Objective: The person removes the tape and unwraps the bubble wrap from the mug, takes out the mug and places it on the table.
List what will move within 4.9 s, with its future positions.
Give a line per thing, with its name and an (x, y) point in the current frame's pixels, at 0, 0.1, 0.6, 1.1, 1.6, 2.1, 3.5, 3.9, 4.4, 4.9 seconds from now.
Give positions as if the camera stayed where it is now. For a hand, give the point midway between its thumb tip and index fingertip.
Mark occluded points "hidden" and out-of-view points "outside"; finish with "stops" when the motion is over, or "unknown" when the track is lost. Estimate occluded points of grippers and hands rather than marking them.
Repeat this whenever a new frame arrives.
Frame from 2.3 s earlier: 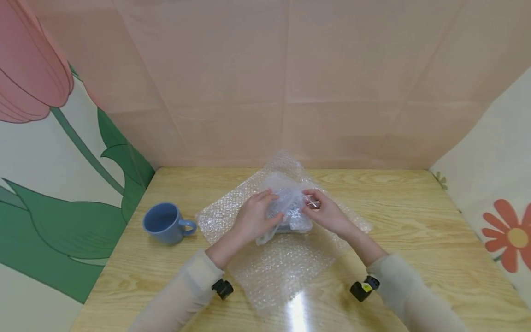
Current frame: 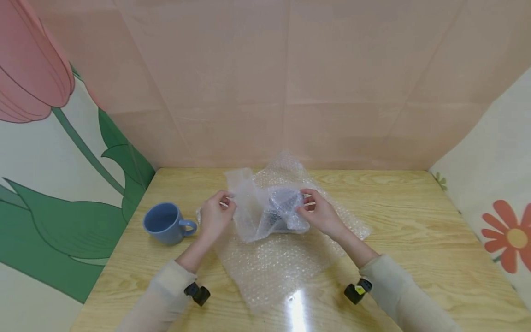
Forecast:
left hand: (242, 200) (240, 200) (230, 202) (225, 208) (222, 207) (228, 205) (279, 193) (283, 197) stops

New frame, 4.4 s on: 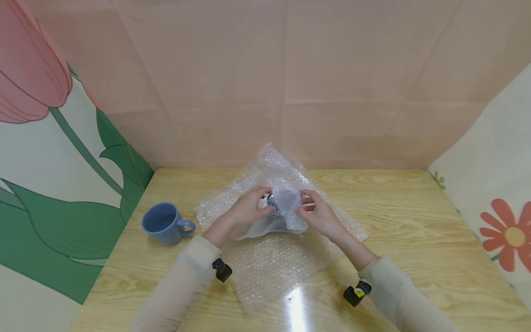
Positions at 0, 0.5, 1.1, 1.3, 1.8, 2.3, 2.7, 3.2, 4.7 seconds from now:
right hand: (308, 201) (307, 201) (301, 207) (298, 211) (294, 215) (297, 214) (300, 214) (306, 214) (345, 210)

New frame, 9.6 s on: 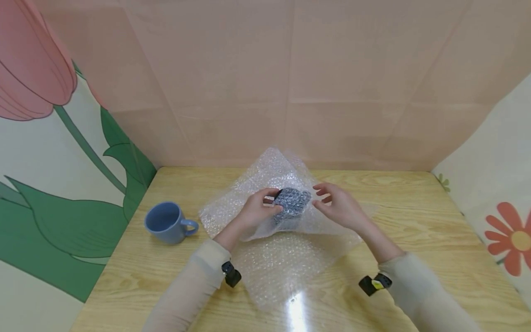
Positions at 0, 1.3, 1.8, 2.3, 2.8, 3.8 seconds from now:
clear bubble wrap sheet: (283, 202) (283, 203) (284, 203) (283, 205) (283, 208) (283, 218)
right hand: (323, 195) (323, 201) (328, 203) (330, 209) (332, 219) (331, 252)

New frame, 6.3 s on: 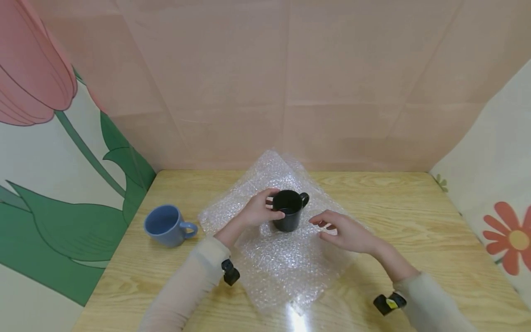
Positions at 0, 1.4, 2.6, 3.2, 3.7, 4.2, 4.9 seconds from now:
black mug: (287, 210) (287, 210) (287, 211) (288, 211) (291, 209) (300, 205) (315, 203)
left hand: (292, 202) (292, 207) (294, 207) (294, 207) (297, 204) (307, 200) (320, 198)
right hand: (324, 229) (318, 195) (311, 197) (312, 199) (316, 198) (325, 195) (342, 193)

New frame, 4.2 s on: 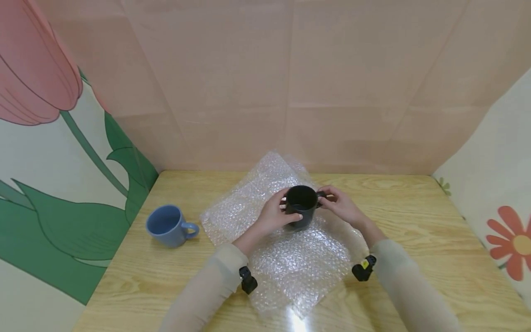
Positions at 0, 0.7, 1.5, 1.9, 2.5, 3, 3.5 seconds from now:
black mug: (301, 207) (317, 205) (333, 203) (343, 203) (356, 204) (369, 205) (381, 208)
left hand: (308, 202) (322, 200) (339, 199) (346, 199) (360, 200) (372, 200) (382, 201)
right hand: (327, 197) (344, 195) (362, 196) (373, 197) (388, 200) (402, 204) (414, 209)

